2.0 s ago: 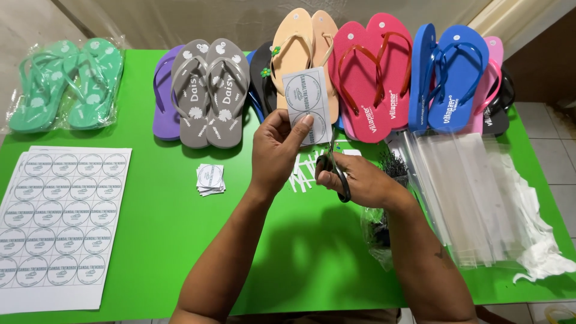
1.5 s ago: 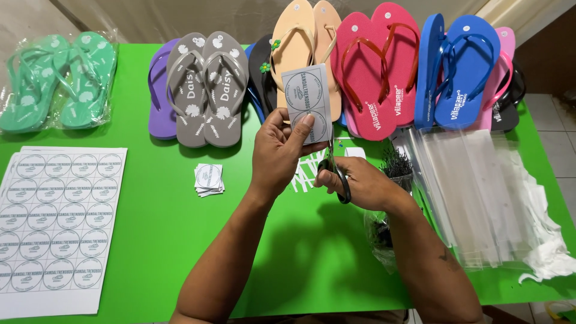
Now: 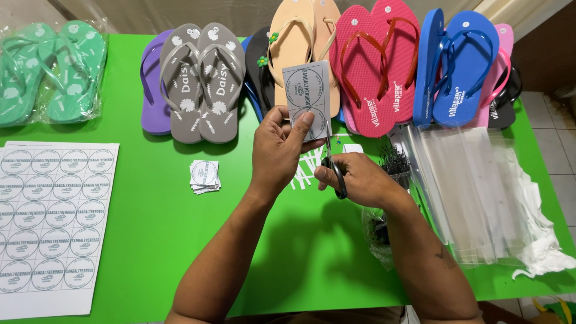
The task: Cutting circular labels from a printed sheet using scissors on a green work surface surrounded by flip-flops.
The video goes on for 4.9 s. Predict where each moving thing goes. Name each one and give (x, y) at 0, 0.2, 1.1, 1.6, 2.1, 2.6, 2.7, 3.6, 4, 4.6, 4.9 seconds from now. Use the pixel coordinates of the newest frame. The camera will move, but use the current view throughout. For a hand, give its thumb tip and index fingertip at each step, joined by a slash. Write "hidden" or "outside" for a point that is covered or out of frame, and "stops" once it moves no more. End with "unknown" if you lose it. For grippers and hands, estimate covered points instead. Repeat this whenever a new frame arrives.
paper strip with two circular labels: (307, 101) (306, 100) (300, 98) (300, 97) (301, 105) (302, 105) (301, 105) (297, 108) (302, 113) stops

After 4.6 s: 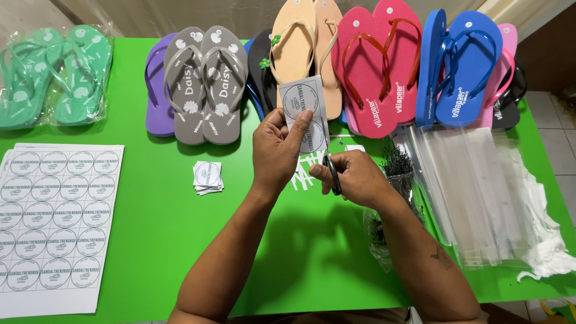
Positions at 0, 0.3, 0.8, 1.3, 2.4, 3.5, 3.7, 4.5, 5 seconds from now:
paper strip with two circular labels: (304, 115) (303, 114) (303, 114) (300, 118) (305, 120) (306, 127) stops

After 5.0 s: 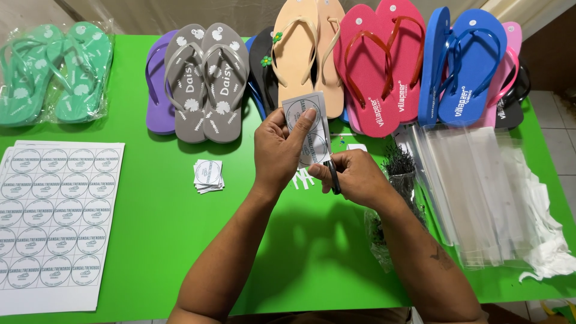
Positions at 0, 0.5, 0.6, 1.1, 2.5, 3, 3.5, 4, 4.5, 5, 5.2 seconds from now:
paper strip with two circular labels: (307, 129) (312, 129) (313, 131) (322, 138) (317, 138) (317, 137) (315, 137) (312, 138) (316, 143) stops
black-handled scissors: (330, 161) (339, 167) (341, 168) (344, 162) (340, 161) stops
left hand: (313, 111)/(310, 114) (314, 114)/(312, 110) (313, 116)/(312, 112) (326, 125)/(322, 125) (323, 124)/(320, 116) (322, 123)/(319, 115) (320, 123)/(317, 115) (313, 115)/(312, 112) (318, 118)/(317, 116) stops
right hand: (309, 167)/(325, 185) (317, 166)/(327, 185) (319, 168)/(328, 185) (323, 164)/(331, 180) (318, 164)/(331, 184) (317, 164)/(332, 185) (317, 165)/(332, 184) (314, 168)/(329, 186) (315, 165)/(329, 183) stops

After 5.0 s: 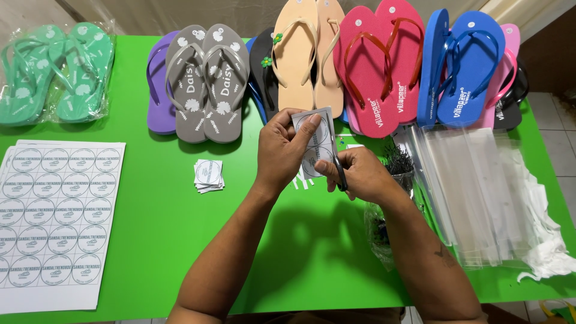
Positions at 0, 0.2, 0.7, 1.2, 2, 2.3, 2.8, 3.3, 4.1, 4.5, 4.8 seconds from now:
paper strip with two circular labels: (315, 142) (315, 142) (314, 142) (317, 145) (317, 145) (317, 145) (288, 125) (294, 131) (307, 130) (324, 117) (343, 149)
black-handled scissors: (336, 158) (335, 158) (335, 158) (338, 157) (338, 157) (337, 157) (363, 151) (389, 153) (372, 152) (382, 141) (388, 138)
left hand: (316, 118)/(316, 115) (316, 118)/(315, 115) (316, 117)/(315, 114) (322, 122)/(320, 119) (321, 122)/(319, 120) (320, 121)/(319, 119) (287, 99)/(285, 98) (296, 107)/(293, 105) (300, 108)/(295, 102) (340, 123)/(328, 114) (341, 154)/(338, 149)
right hand: (315, 164)/(329, 184) (314, 163)/(329, 184) (314, 163)/(329, 184) (315, 160)/(330, 181) (315, 159)/(330, 182) (316, 161)/(331, 182) (341, 160)/(360, 180) (360, 162)/(376, 145) (338, 159)/(360, 133) (348, 141)/(376, 127) (355, 136)/(384, 123)

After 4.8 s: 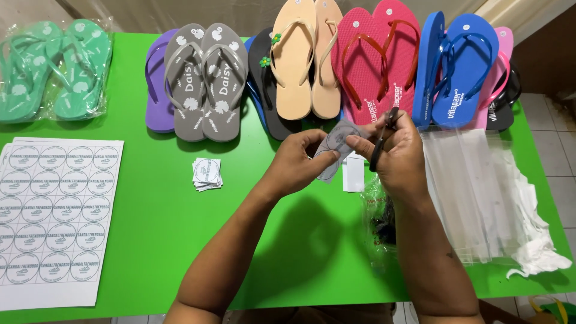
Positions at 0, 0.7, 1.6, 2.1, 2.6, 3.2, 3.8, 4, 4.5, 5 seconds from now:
paper strip with two circular labels: (340, 148) (337, 124) (296, 111) (305, 117) (307, 118) (306, 117) (302, 116) stops
black-handled scissors: (384, 139) (390, 136) (342, 158) (340, 160) (340, 159) stops
left hand: (339, 154)/(336, 149) (345, 134)/(338, 132) (324, 118)/(319, 113) (333, 124)/(329, 123) (335, 125)/(329, 122) (334, 125)/(328, 122) (330, 125)/(326, 120) stops
right hand: (352, 136)/(380, 123) (356, 136)/(383, 123) (323, 167)/(324, 170) (321, 164)/(333, 183) (320, 163)/(329, 185) stops

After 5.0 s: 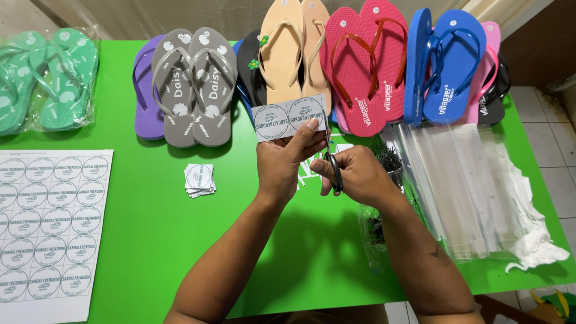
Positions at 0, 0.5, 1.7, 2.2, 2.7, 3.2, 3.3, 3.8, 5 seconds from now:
black-handled scissors: (329, 157) (327, 158) (328, 157) (333, 155) (334, 155) (333, 154) (333, 154) (336, 153) (342, 149)
right hand: (311, 161)/(324, 189) (308, 164)/(321, 189) (308, 163)/(322, 189) (311, 159)/(324, 185) (311, 159)/(325, 186) (311, 160)/(325, 186) (310, 160)/(325, 186) (313, 157)/(325, 184) (320, 153)/(334, 183)

